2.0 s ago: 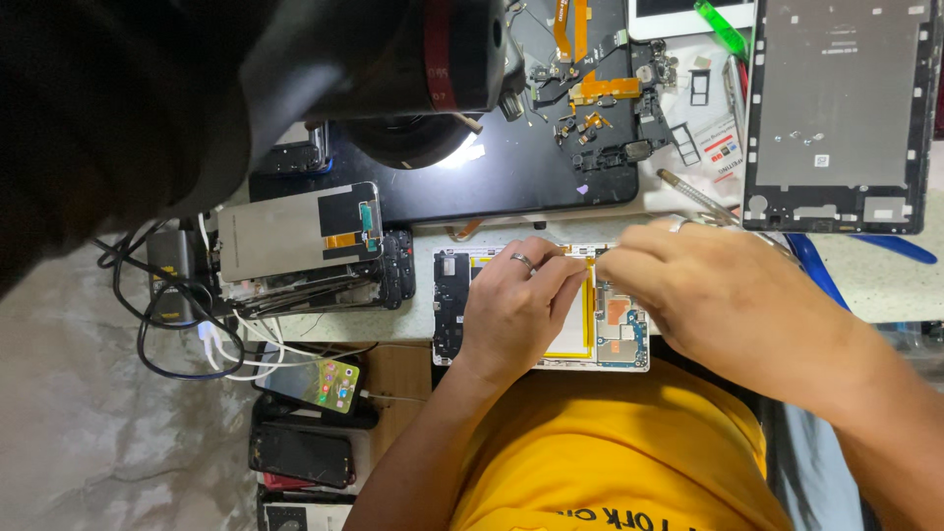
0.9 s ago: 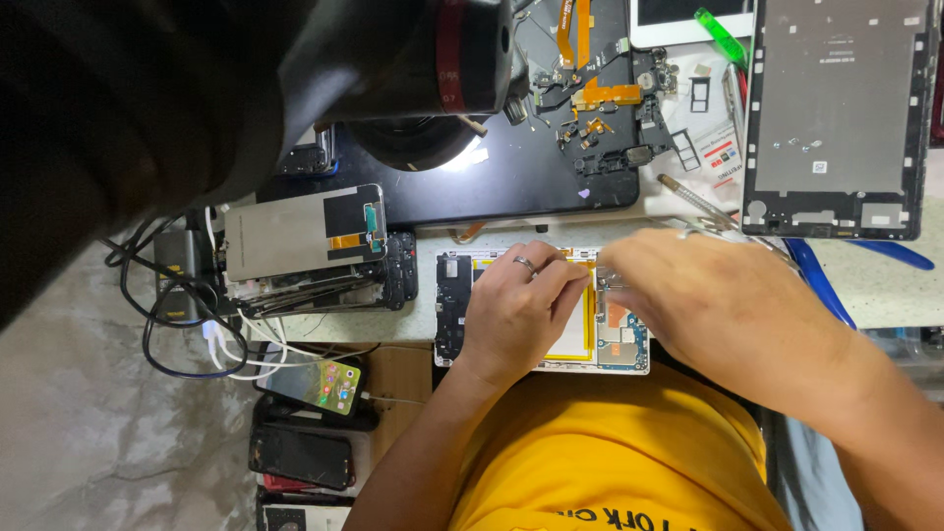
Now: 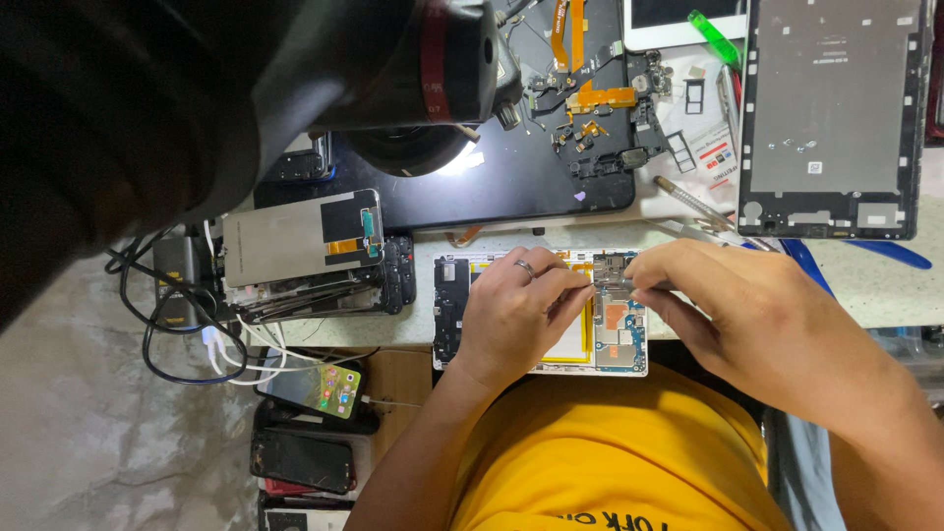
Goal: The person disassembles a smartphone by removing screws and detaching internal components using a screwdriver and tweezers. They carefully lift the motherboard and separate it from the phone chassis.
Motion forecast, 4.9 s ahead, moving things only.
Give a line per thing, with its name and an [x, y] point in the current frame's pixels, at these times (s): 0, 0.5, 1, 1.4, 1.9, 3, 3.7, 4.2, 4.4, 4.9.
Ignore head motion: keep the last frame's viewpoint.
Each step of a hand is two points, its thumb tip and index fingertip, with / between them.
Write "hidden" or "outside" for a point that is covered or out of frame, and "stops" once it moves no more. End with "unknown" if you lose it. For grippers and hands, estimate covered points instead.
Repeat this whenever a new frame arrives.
silver screwdriver with red cap: [631, 286] [650, 305] [684, 331] [683, 268] [665, 261] [629, 252] [620, 247] [629, 243] [633, 241] [642, 238]
left hand: [588, 292]/[579, 284] [589, 269]/[601, 255] [774, 159]/[772, 141] [598, 315]/[585, 273] [603, 382]/[579, 294] [603, 382]/[582, 296] [595, 380]/[588, 291] [606, 372]/[591, 285] stops
right hand: [653, 305]/[642, 276] [657, 327]/[661, 303] [676, 339]/[685, 323] [682, 283]/[696, 268] [666, 276]/[674, 261] [640, 255]/[664, 246] [645, 252]/[642, 242] [635, 242]/[635, 225] [633, 241]/[643, 227] [646, 249]/[644, 223]

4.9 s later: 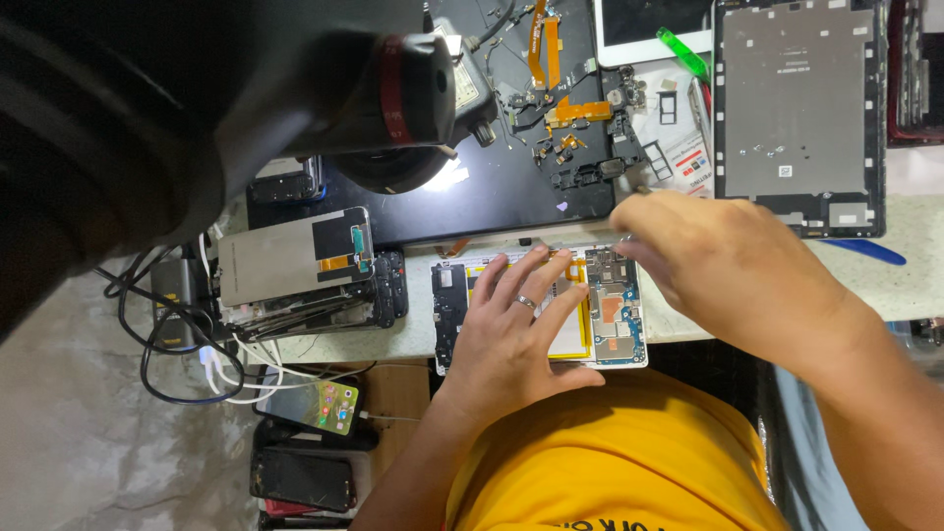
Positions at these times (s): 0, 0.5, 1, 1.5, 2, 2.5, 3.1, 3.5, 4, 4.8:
silver screwdriver with red cap: [622, 242] [669, 255] [667, 340] [668, 324] [636, 307] [631, 302] [626, 324] [609, 318] hidden hidden
left hand: [602, 380]/[581, 288] [590, 288]/[584, 255] [673, 222]/[661, 214] [590, 257]/[603, 239] [586, 376]/[568, 296] [582, 376]/[567, 297] [584, 374]/[567, 297] [587, 376]/[567, 297] [584, 374]/[569, 294] [586, 372]/[573, 292]
right hand: [627, 253]/[623, 228] [671, 272]/[678, 253] [668, 349]/[672, 333] [672, 343]/[679, 326] [649, 327]/[654, 310] [645, 318]/[650, 300] [640, 344]/[643, 323] [639, 351]/[622, 320] [621, 331]/[617, 314] [611, 337]/[586, 315]

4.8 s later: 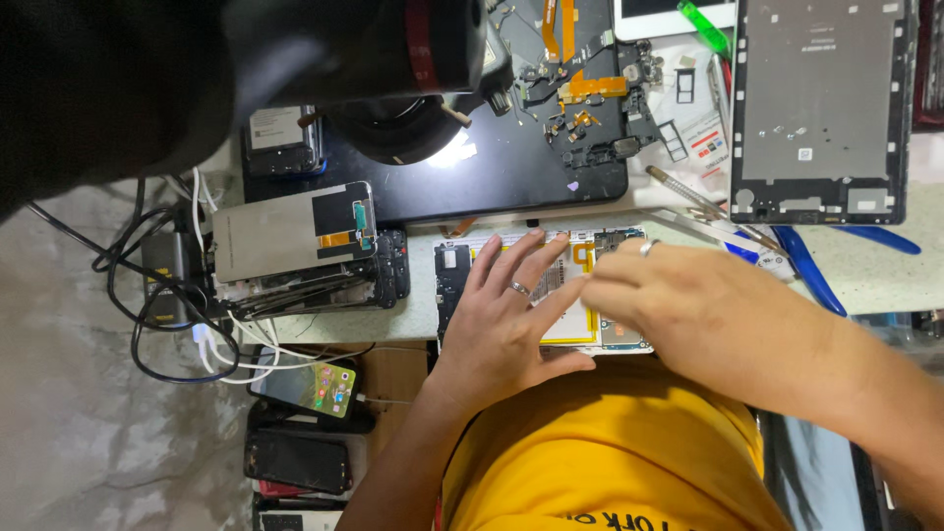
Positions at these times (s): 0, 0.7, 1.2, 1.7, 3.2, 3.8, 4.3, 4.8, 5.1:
silver screwdriver with red cap: hidden hidden hidden [606, 289] [717, 327] [712, 299] [684, 289] [674, 287] [664, 293]
left hand: [595, 361]/[584, 278] [592, 361]/[587, 275] [596, 363]/[587, 276] [592, 361]/[583, 268] [709, 174]/[713, 160] [596, 298]/[584, 263] [598, 285]/[579, 270] [593, 285]/[577, 265] [604, 287]/[585, 244]
right hand: [626, 325]/[600, 301] [632, 316]/[622, 296] [640, 317]/[618, 279] [637, 318]/[608, 283] [702, 330]/[712, 314] [708, 305]/[713, 297] [679, 295]/[678, 278] [675, 295]/[671, 274] [665, 298]/[668, 279]

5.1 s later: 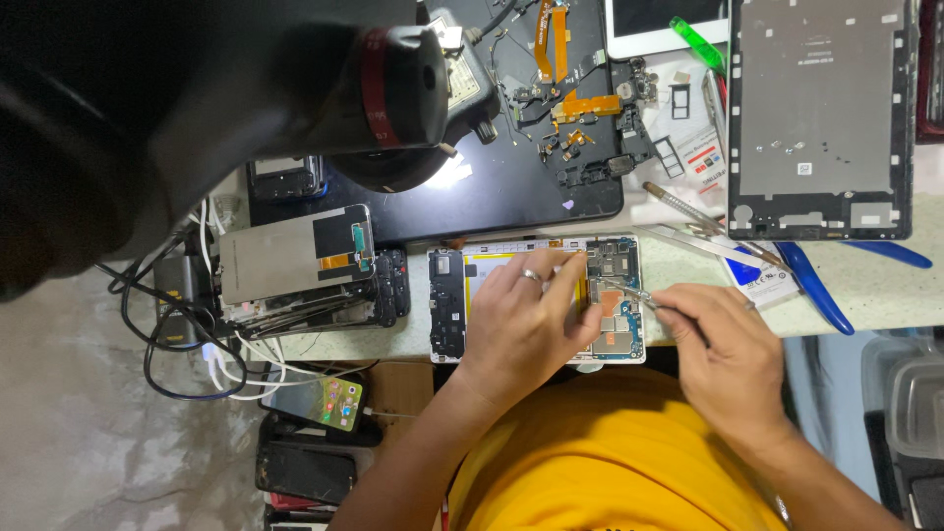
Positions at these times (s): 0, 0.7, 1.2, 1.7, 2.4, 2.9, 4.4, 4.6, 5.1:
silver screwdriver with red cap: [661, 307] [670, 299] [677, 301] [634, 294] [630, 287] [627, 282] [650, 285] stops
right hand: [662, 311]/[665, 293] [688, 317]/[676, 292] [694, 323]/[696, 302] [653, 315]/[659, 295] [657, 308]/[638, 288] [658, 308]/[633, 274] [656, 301]/[657, 278] [649, 304]/[651, 281] [649, 308]/[655, 281]

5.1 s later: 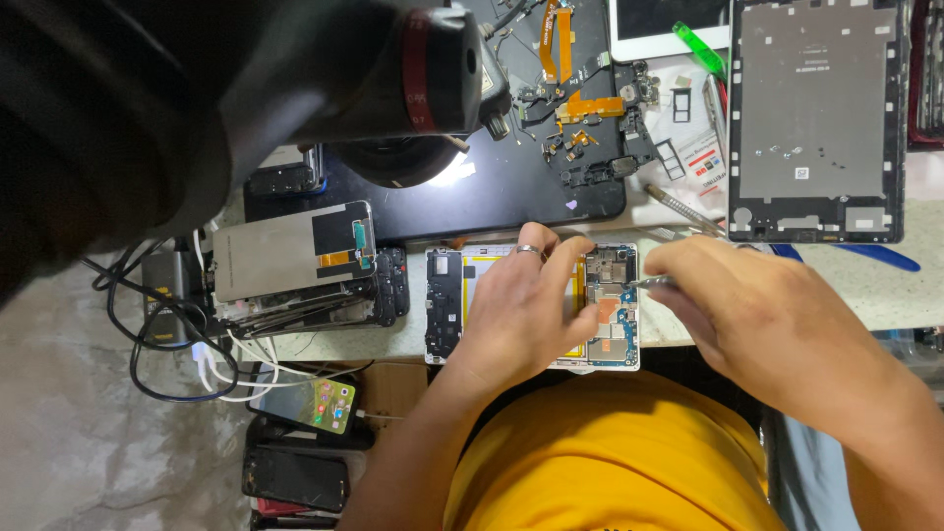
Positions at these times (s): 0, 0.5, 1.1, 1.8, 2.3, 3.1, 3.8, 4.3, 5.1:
silver screwdriver with red cap: [655, 282] [667, 287] [650, 281] [739, 303] [755, 300] [622, 250] [614, 244] [719, 239] [715, 263]
small black speaker module: [612, 267] [612, 267] [612, 267] hidden hidden [611, 266] [607, 266] [652, 255] [628, 277]
left hand: [601, 305]/[584, 245] [622, 321]/[594, 243] [622, 319]/[591, 265] [647, 257]/[645, 250] [654, 209]/[645, 206] [589, 352]/[564, 262] [589, 355]/[560, 263] [592, 359]/[565, 266] [596, 297]/[600, 275]
right hand: [655, 303]/[662, 276] [665, 309]/[672, 279] [674, 302]/[674, 280] [732, 306]/[754, 290] [750, 299]/[765, 287] [596, 293]/[596, 243] [586, 255]/[603, 246] [684, 245]/[677, 228] [666, 266]/[652, 259]

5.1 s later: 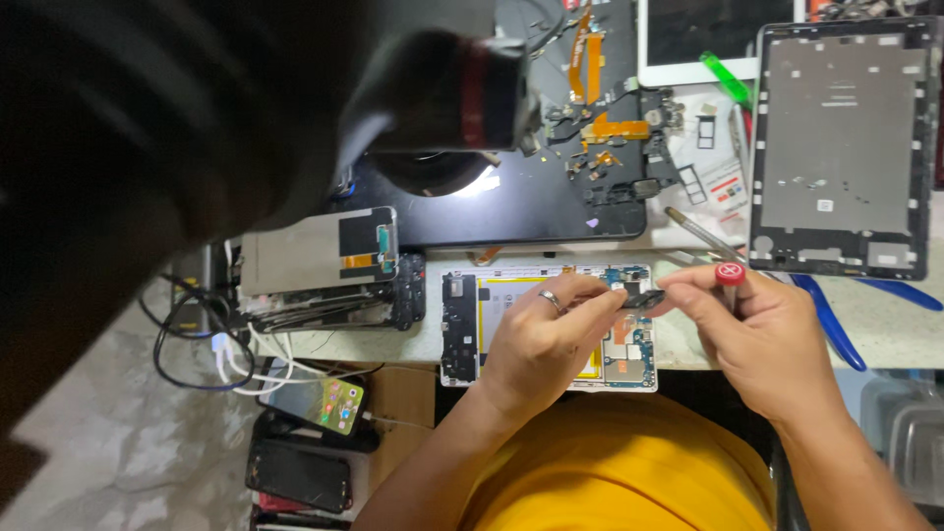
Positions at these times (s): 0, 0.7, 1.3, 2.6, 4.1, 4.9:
silver screwdriver with red cap: [730, 291] [733, 298] [684, 299] [688, 287] [691, 287] [632, 299]
small black speaker module: [643, 299] [435, 208] stops
grey display panel with orange flex cable: [319, 251] [306, 236] [307, 226] stops
left hand: [611, 317]/[616, 295] [429, 220]/[419, 240] [456, 262]/[450, 257] [589, 290]/[587, 291] [586, 289]/[585, 279] [605, 397]/[589, 327]
right hand: [681, 290]/[667, 283] [683, 304]/[679, 279] [652, 306]/[653, 290] [649, 298]/[647, 281] [655, 296]/[654, 281] [609, 311]/[622, 306]

